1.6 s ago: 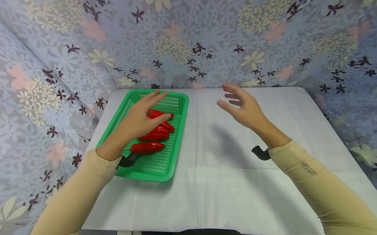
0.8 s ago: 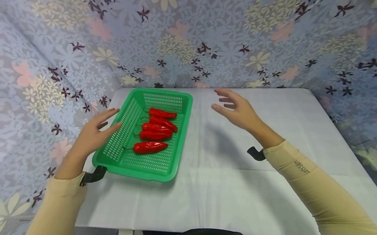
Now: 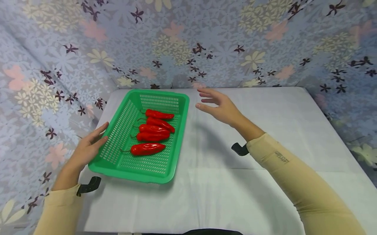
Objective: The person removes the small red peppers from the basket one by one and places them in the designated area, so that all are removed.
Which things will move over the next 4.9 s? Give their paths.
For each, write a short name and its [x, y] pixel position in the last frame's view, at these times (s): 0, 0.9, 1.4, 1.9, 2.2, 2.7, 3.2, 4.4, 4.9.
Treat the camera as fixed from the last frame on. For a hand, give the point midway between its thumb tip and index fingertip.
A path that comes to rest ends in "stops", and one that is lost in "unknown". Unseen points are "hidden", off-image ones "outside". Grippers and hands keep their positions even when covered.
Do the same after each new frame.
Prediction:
green plastic basket: [145, 136] [158, 136] stops
small red pepper: [160, 115] [160, 115] [160, 115] [160, 115] [160, 115] [160, 115] [160, 111] [164, 96] [189, 86]
left hand: [114, 128] [128, 127] [132, 127] unknown
right hand: [202, 98] [193, 99] [180, 102] [177, 107] [178, 109] [178, 111] [178, 113] [179, 103] [198, 94]

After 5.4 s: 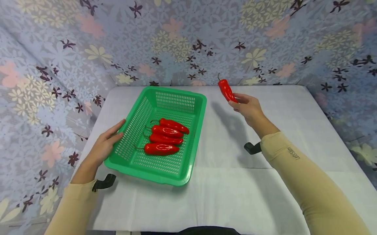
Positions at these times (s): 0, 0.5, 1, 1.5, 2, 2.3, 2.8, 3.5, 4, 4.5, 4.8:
small red pepper: [227, 92] [240, 104] [232, 115] [231, 115] [226, 116] stops
right hand: [235, 97] [247, 110] [239, 120] [236, 118] [234, 107] [225, 105] [211, 104] [192, 102] [181, 107] [175, 113] [174, 116]

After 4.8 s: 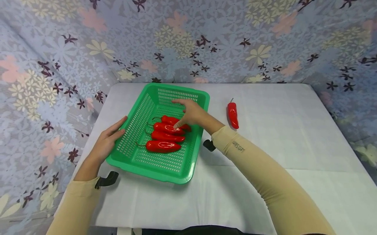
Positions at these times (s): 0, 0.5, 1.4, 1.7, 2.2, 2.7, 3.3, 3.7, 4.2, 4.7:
small red pepper: [175, 122] [175, 122] [171, 120] [170, 120] [169, 110] [171, 104] [184, 97] [199, 94] [223, 94] [241, 98]
right hand: [177, 114] [177, 116] [173, 120] [174, 119] [175, 112] [177, 106] [190, 98] [204, 95] [227, 95] [244, 99]

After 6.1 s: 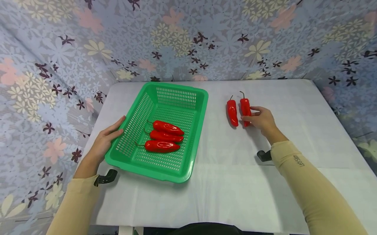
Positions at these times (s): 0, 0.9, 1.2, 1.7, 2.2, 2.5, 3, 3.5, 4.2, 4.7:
right hand: [251, 112] [254, 101] [255, 94] [244, 90] [223, 88] [212, 88] [197, 90] [180, 98] [169, 109] [167, 118]

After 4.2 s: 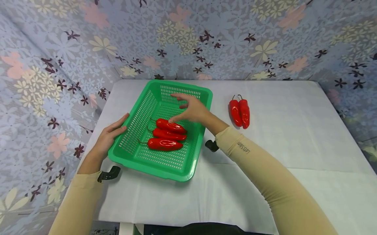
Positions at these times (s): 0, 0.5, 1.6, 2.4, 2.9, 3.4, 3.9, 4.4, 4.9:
small red pepper: [171, 127] [171, 127] [170, 126] [169, 122] [171, 112] [185, 103] [212, 93] [241, 92] [253, 100]
right hand: [174, 108] [171, 116] [173, 123] [172, 120] [173, 110] [188, 99] [215, 88] [244, 88] [257, 96]

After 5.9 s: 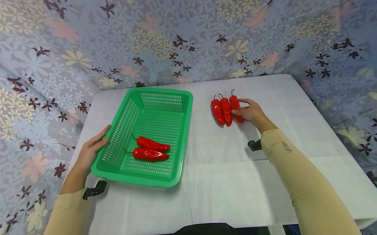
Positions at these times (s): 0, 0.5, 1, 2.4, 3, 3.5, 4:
right hand: [241, 106] [242, 101] [237, 93] [181, 96] [158, 116] [152, 129] [154, 139]

